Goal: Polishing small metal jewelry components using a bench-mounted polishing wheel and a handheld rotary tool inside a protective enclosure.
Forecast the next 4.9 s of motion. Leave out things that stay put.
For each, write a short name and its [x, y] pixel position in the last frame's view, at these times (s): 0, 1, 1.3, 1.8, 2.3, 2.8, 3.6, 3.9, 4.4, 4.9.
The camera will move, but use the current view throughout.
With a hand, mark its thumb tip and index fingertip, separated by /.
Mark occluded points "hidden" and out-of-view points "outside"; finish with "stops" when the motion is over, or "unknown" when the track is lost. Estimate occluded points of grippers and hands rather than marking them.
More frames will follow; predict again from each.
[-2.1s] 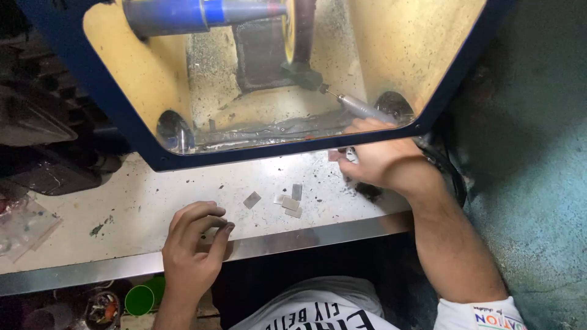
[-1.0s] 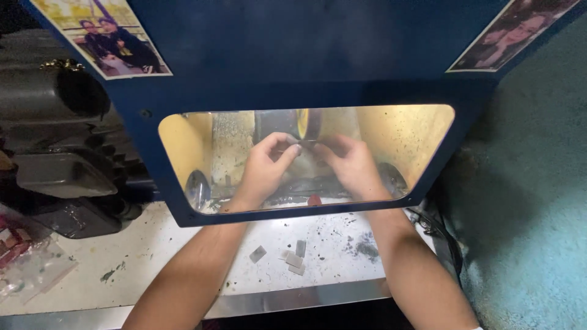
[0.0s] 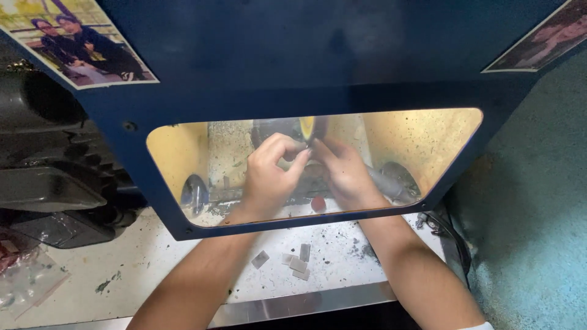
small rectangular metal plate: [308, 145] [309, 157] [309, 148] [308, 156] [309, 150] [309, 145] [306, 143] [299, 147] [309, 146] [311, 154]
left hand: [307, 151]/[305, 154] [310, 164]/[308, 157] [309, 153]/[308, 149] [304, 157]/[305, 151] [308, 149]/[314, 146] [309, 144]/[316, 146] [305, 142]/[303, 136] [295, 155]/[292, 150] [308, 150]/[305, 155] [311, 162]/[308, 151]
right hand: [306, 135]/[298, 136] [306, 154]/[303, 149] [305, 141]/[299, 141] [308, 164]/[311, 151] [304, 151]/[312, 147] [309, 146]/[316, 144] [310, 138]/[307, 139] [299, 148]/[301, 148] [310, 140]/[300, 141] [306, 150]/[308, 143]

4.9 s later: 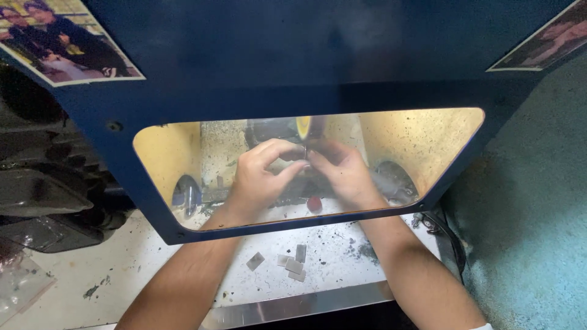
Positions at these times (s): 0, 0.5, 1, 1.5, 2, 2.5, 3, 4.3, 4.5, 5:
small rectangular metal plate: [306, 154] [304, 145] [307, 147] [304, 158] [308, 157] [309, 158] [310, 144] [323, 163] [321, 164] [311, 162]
left hand: [306, 162]/[304, 151] [306, 150]/[304, 144] [308, 153]/[307, 149] [305, 168]/[298, 164] [304, 162]/[306, 162] [302, 154]/[310, 158] [277, 134]/[315, 131] [282, 142]/[302, 142] [295, 154]/[305, 149] [310, 169]/[307, 161]
right hand: [301, 150]/[303, 143] [302, 138]/[298, 134] [305, 142]/[302, 141] [304, 165]/[296, 158] [311, 157]/[303, 163] [316, 145]/[308, 177] [312, 120]/[296, 150] [329, 144]/[335, 173] [326, 145]/[335, 174] [314, 139]/[312, 169]

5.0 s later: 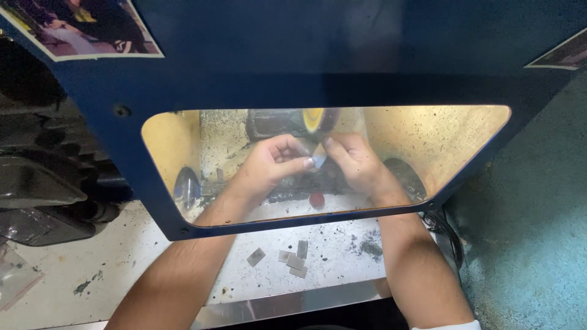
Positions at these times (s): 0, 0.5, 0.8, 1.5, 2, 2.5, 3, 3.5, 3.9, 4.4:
small rectangular metal plate: [318, 156] [305, 141] [304, 141] [302, 143] [306, 143] [317, 136] [318, 135] [325, 131] [331, 128] [320, 204]
left hand: [317, 163]/[313, 155] [303, 152]/[292, 139] [307, 155]/[297, 126] [304, 157]/[301, 135] [310, 160]/[306, 132] [319, 156]/[316, 126] [324, 157]/[317, 123] [331, 166]/[324, 126] [327, 172]/[323, 137] [290, 165]/[296, 150]
right hand: [322, 132]/[319, 163] [311, 145]/[309, 149] [306, 145]/[304, 143] [316, 135]/[301, 155] [316, 131]/[304, 154] [331, 110]/[313, 129] [331, 111]/[312, 132] [341, 120]/[329, 129] [348, 117]/[330, 137] [330, 189]/[334, 204]

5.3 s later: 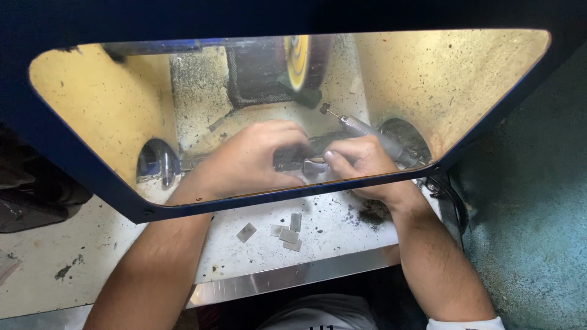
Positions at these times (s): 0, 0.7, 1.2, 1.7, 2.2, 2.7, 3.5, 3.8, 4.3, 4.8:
small rectangular metal plate: [315, 167] [309, 152] [317, 133] [306, 111] [306, 97] [316, 94] [315, 96] [325, 172] [324, 197] [323, 191]
left hand: [306, 185]/[314, 152] [305, 163]/[304, 147] [311, 141]/[308, 129] [296, 109]/[297, 102] [292, 107]/[304, 89] [308, 114]/[315, 97] [299, 110]/[309, 89] [278, 102]/[290, 97] [299, 156]/[305, 117] [298, 162]/[307, 130]
right hand: [327, 148]/[332, 170] [331, 144]/[323, 128] [330, 131]/[330, 120] [315, 100]/[305, 117] [323, 73]/[302, 94] [324, 68]/[309, 99] [328, 70]/[309, 89] [338, 159]/[330, 167] [334, 185]/[336, 197] [331, 182]/[340, 198]

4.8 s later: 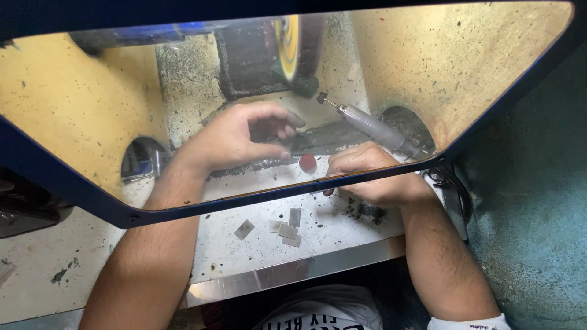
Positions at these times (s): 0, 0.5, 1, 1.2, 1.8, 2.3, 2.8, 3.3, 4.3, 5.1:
small rectangular metal plate: [318, 186] [315, 183] [314, 174] [315, 176] [317, 161] [303, 123] [292, 105] [302, 82] [309, 85] [338, 173]
left hand: [291, 156]/[300, 122] [308, 190]/[317, 170] [313, 189]/[324, 160] [315, 199]/[325, 162] [317, 184]/[322, 150] [296, 151]/[292, 93] [298, 120]/[293, 90] [312, 117]/[301, 71] [322, 118]/[311, 67] [307, 166]/[319, 130]
right hand: [326, 176]/[336, 192] [327, 176]/[332, 191] [327, 168]/[325, 184] [325, 166]/[320, 182] [329, 149]/[319, 157] [316, 123]/[313, 122] [303, 89]/[293, 125] [313, 46]/[299, 78] [321, 42]/[304, 80] [353, 181]/[352, 213]

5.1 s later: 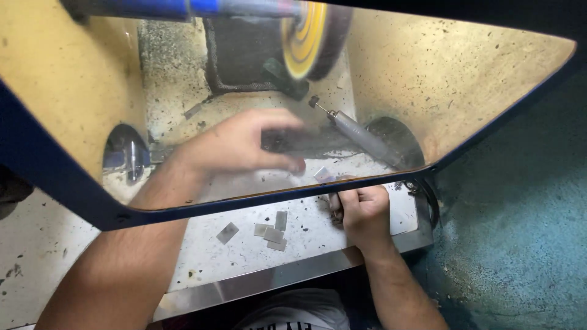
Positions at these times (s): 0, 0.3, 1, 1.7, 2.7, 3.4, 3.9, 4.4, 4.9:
small rectangular metal plate: [324, 177] [322, 182] [320, 180] [318, 181] [302, 181] [293, 177] [291, 149] [289, 120] [303, 92]
left hand: [300, 169]/[313, 133] [310, 191]/[324, 172] [314, 188]/[322, 171] [312, 191]/[318, 172] [296, 191]/[302, 173] [291, 188]/[297, 168] [288, 167]/[290, 137] [292, 132]/[289, 108] [301, 95]/[312, 60]
right hand: [339, 186]/[336, 217] [333, 184]/[331, 216] [328, 187]/[328, 200] [329, 187]/[325, 193] [311, 137]/[307, 123] [291, 92]/[297, 85] [278, 156]/[293, 129] [299, 104]/[287, 134] [316, 63]/[298, 94]

